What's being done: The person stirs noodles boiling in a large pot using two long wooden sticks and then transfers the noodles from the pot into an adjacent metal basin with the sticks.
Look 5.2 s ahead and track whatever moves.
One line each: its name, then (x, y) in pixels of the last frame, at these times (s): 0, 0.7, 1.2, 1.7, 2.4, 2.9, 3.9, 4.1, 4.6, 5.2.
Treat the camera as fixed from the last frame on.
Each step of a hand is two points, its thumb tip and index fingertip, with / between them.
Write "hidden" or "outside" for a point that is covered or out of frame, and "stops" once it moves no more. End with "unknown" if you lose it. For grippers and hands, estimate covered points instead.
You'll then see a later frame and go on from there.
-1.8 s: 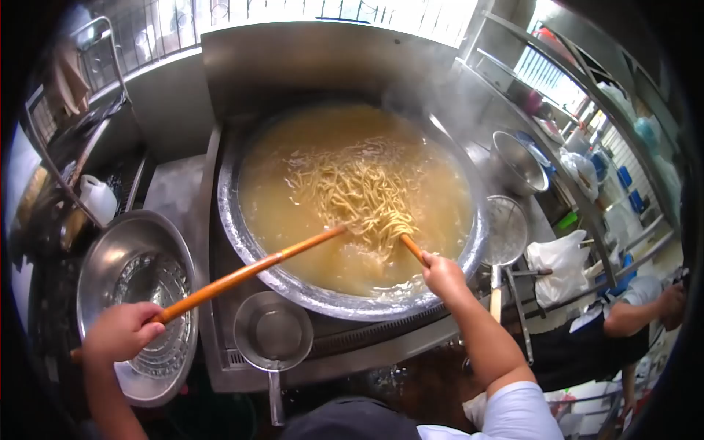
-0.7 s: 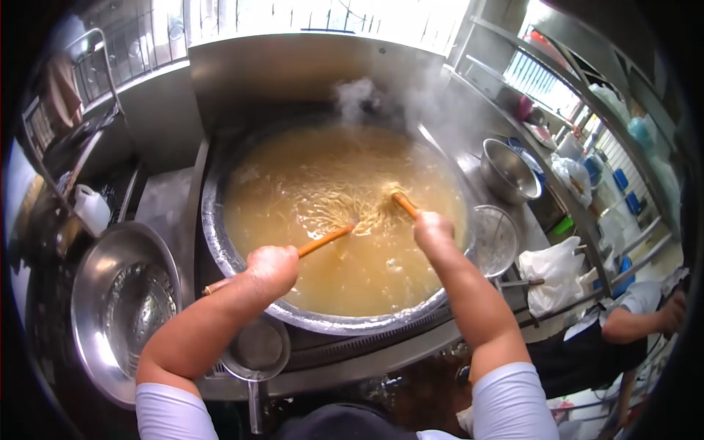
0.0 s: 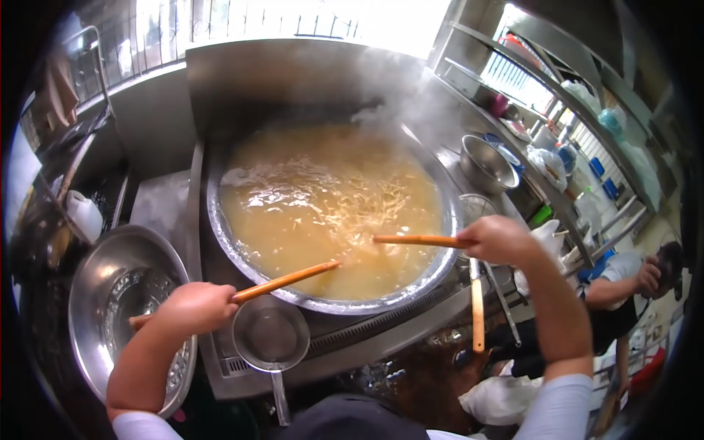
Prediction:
long wooden stick: (244, 295) (251, 174) (346, 180) (333, 229) (249, 262) (296, 150) (332, 242) (285, 254) (169, 242) (303, 167)
long wooden stick: (451, 242) (440, 212) (501, 213) (441, 240) (395, 237) (432, 201) (447, 209) (485, 211) (373, 229) (486, 245)
yellow noodles: (363, 209) (349, 206) (360, 210) (360, 206) (346, 211) (355, 215) (348, 219) (353, 216) (342, 214) (356, 214)
left hand: (233, 307)/(226, 302) (216, 198)/(209, 198) (323, 195)/(320, 194) (304, 245)/(303, 242) (196, 315)/(194, 310) (226, 191)/(221, 196) (285, 272)/(277, 272) (212, 303)/(209, 297) (132, 296)/(133, 295) (283, 181)/(280, 179)
right hand: (469, 253)/(460, 240) (440, 219)/(435, 213) (529, 227)/(525, 220) (450, 258)/(443, 248) (394, 245)/(393, 234) (432, 204)/(430, 203) (459, 219)/(453, 216) (542, 235)/(536, 216) (380, 238)/(378, 231) (575, 275)/(570, 268)

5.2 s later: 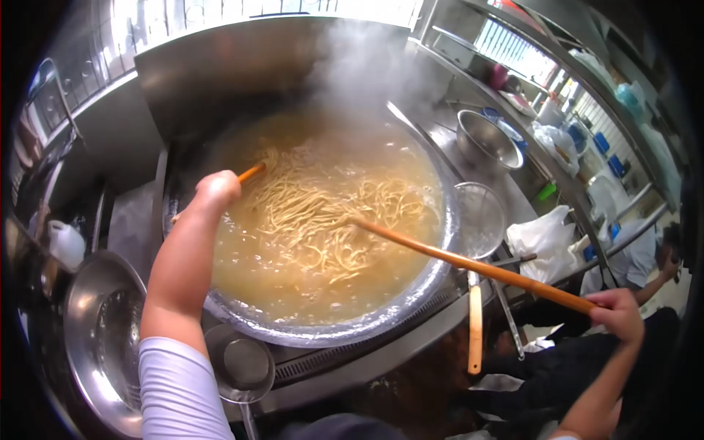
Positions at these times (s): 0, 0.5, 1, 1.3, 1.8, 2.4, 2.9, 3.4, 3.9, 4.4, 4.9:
long wooden stick: (238, 180) (276, 212) (168, 295) (159, 309) (174, 371) (197, 379) stops
long wooden stick: (484, 269) (403, 226) (474, 254) (455, 260) (206, 352) (212, 364) (207, 379) stops
metal ladle pan with handle: (240, 366) (240, 366) (240, 366) (240, 366) (240, 366) (240, 366) (240, 366) (236, 367) (205, 397) (364, 369) (501, 236)
yellow noodles: (324, 220) (333, 227) (334, 229) (355, 217) stops
left hand: (230, 193)/(230, 190) (270, 226)/(267, 221) (135, 334)/(138, 331) (148, 388)/(152, 379) (195, 405)/(199, 399) (207, 404)/(209, 395) (214, 421)/(194, 403) (206, 438)/(206, 439) outside outside outside
right hand: (595, 312)/(589, 298) (406, 229)/(403, 224) (554, 317)/(545, 285) (601, 361)/(611, 323) (221, 437)/outside (212, 432)/(222, 437) outside (241, 418)/(250, 414) outside (389, 438)/(390, 426) (489, 270)/(490, 274)

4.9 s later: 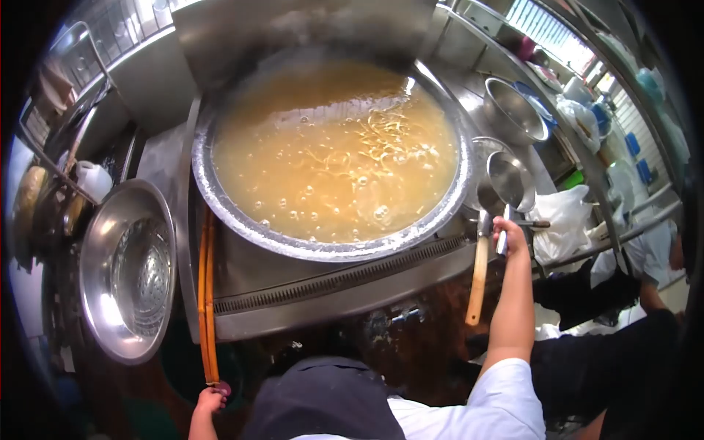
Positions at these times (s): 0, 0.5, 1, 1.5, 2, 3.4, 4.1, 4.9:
long wooden stick: (202, 295) (202, 295) (202, 295) (202, 295) (202, 295) (208, 298) (163, 325) (163, 325)
long wooden stick: (210, 295) (210, 295) (210, 295) (210, 295) (210, 295) (217, 302) (187, 319) (187, 319)
metal ladle pan with handle: (510, 184) (499, 178) stops
left hand: (224, 391)/(223, 392) (237, 388)/(237, 393) (243, 401)/(242, 405) (242, 393)/(241, 397) (210, 387)/(212, 387) (212, 367)/(229, 372) unknown
right hand: (496, 217)/(497, 221) (487, 212)/(492, 216) (486, 211)/(501, 215) (422, 223)/(420, 222) (244, 365)/(246, 356) (244, 372)/(251, 363) unknown

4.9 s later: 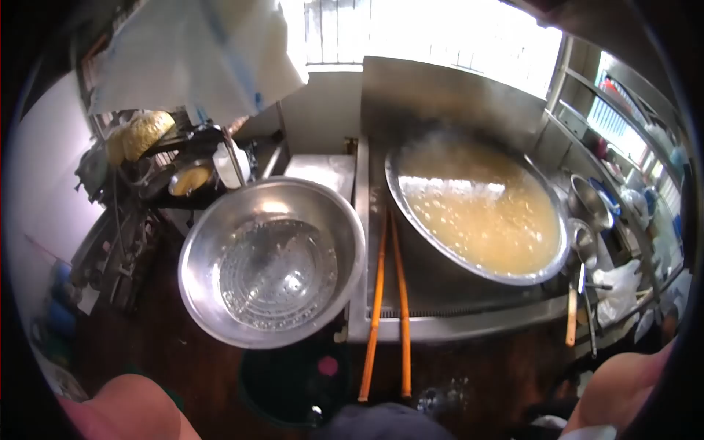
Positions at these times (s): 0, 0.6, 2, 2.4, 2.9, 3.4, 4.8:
long wooden stick: (377, 299) (377, 299) (377, 299) (381, 297) (376, 287) (343, 238) (441, 178)
long wooden stick: (403, 297) (403, 297) (403, 297) (406, 301) (434, 290) (541, 241) (600, 232)
yellow noodles: (512, 220) (512, 220) (512, 220) (512, 220) (512, 220) (512, 220) (494, 201)
left hand: outside outside (360, 408)/(373, 395) (367, 367)/(359, 363) (367, 367)/(365, 375) (322, 341)/(320, 335) (453, 177)/(446, 176)

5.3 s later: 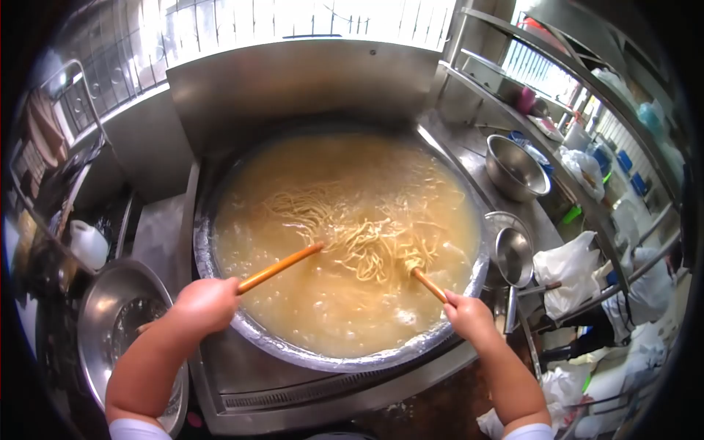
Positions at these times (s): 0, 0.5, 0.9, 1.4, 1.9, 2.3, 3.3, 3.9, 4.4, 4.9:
long wooden stick: (243, 286) (201, 230) (298, 226) (286, 303) (197, 330) (173, 240) (238, 295) (172, 359) (164, 277) (266, 284)
long wooden stick: (440, 294) (411, 257) (530, 249) (421, 234) (424, 259) (437, 245) (431, 307) (481, 307) (383, 272) (548, 275)
yellow noodles: (361, 240) (361, 223) (382, 223) (349, 220) (338, 239) (375, 233) (371, 236) (332, 243) (343, 233) (366, 256)
left hand: (234, 299)/(229, 294) (156, 290)/(157, 280) (313, 231)/(309, 225) (316, 295)/(312, 289) (188, 351)/(192, 340) (169, 249)/(164, 247) (260, 286)/(261, 280) (189, 360)/(184, 353) (137, 335)/(137, 331) (278, 278)/(275, 270)
right hand: (448, 304)/(448, 291) (410, 259)/(410, 250) (615, 279)/(609, 268) (433, 240)/(431, 239) (435, 270)/(433, 258) (455, 258)/(452, 249) (444, 331)/(446, 313) (507, 324)/(501, 309) (376, 276)/(376, 267) (630, 313)/(625, 292)

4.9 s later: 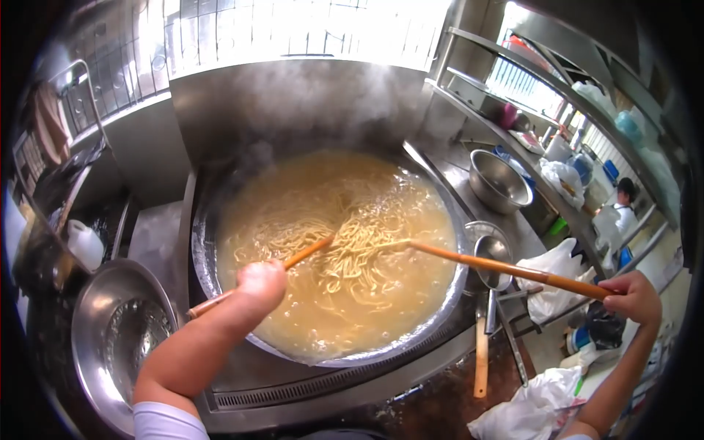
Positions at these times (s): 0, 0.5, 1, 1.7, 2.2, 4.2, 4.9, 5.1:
long wooden stick: (264, 276) (260, 325) (219, 369) (211, 367) (233, 380) (235, 402) stops
long wooden stick: (517, 271) (415, 267) (420, 298) (397, 254) (467, 332) (247, 407) stops
yellow noodles: (350, 247) (327, 254) (311, 258) (322, 253) (335, 288) stops
left hand: (272, 277)/(269, 270) (269, 331)/(266, 324) (186, 398)/(186, 391) (196, 431)/(195, 419) outside unknown
right hand: (603, 302)/(596, 284) (429, 280)/(424, 275) (440, 315)/(432, 300) (398, 266)/(394, 259) (585, 387)/(593, 355) unknown

